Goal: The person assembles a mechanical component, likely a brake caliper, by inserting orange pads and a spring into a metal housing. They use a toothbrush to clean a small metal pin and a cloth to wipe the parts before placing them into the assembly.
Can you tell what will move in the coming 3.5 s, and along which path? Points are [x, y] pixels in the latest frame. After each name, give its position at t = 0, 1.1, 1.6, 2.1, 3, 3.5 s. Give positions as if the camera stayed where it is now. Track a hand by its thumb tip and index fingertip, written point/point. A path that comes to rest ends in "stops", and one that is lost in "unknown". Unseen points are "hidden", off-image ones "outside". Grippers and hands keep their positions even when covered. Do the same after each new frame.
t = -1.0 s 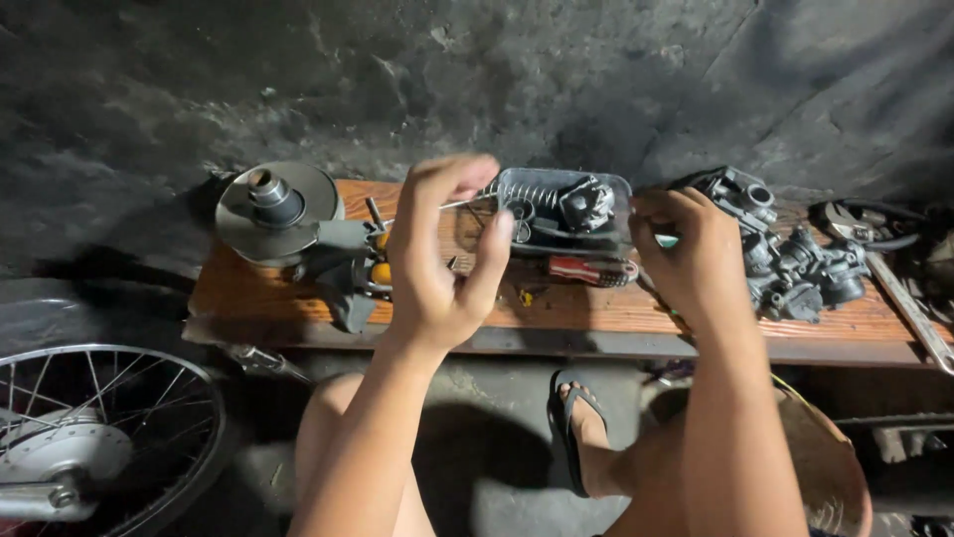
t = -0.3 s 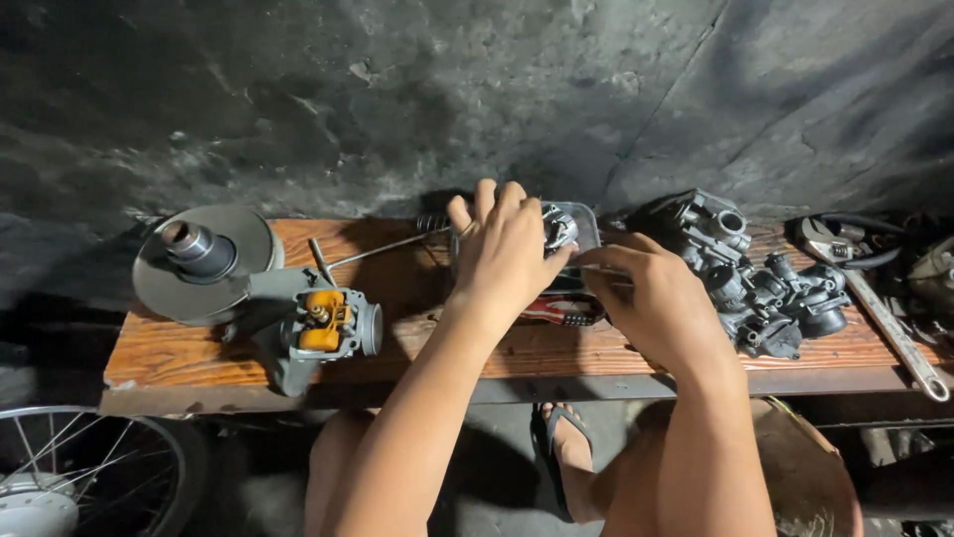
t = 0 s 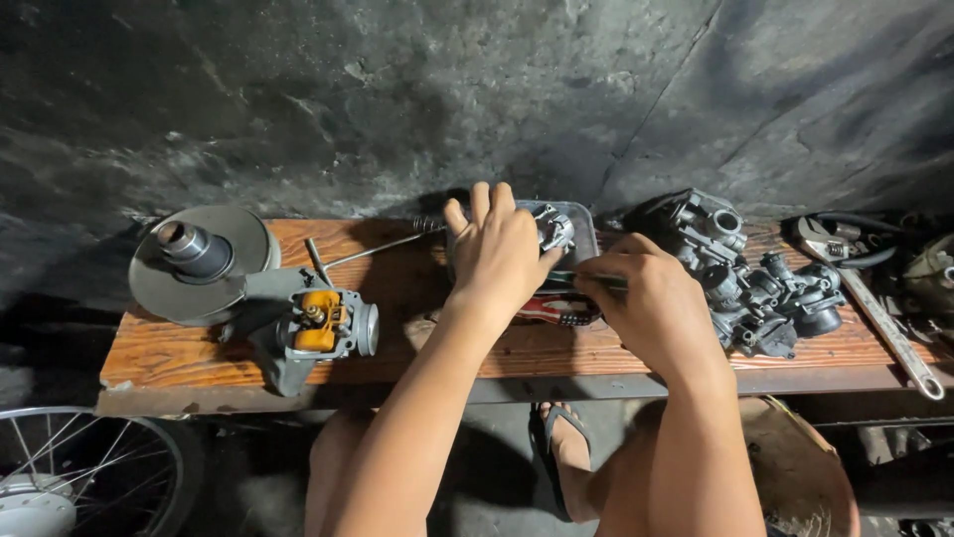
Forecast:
green and white toothbrush: [590, 279] [583, 239] [582, 243] [588, 239] [587, 265] [604, 249]
small silver metal carburetor cover: [549, 230] [520, 224] [522, 221] [516, 218] [517, 207] [518, 206]
left hand: [552, 255]/[518, 236] [546, 254]/[511, 204] [551, 255]/[513, 202] [544, 255]/[509, 201] [539, 252]/[499, 192] [532, 253]/[503, 198]
right hand: [585, 288]/[584, 274] [598, 256]/[597, 252] [598, 263]/[600, 257] [610, 255]/[612, 249] [606, 280]/[613, 274] [627, 271]/[633, 256]

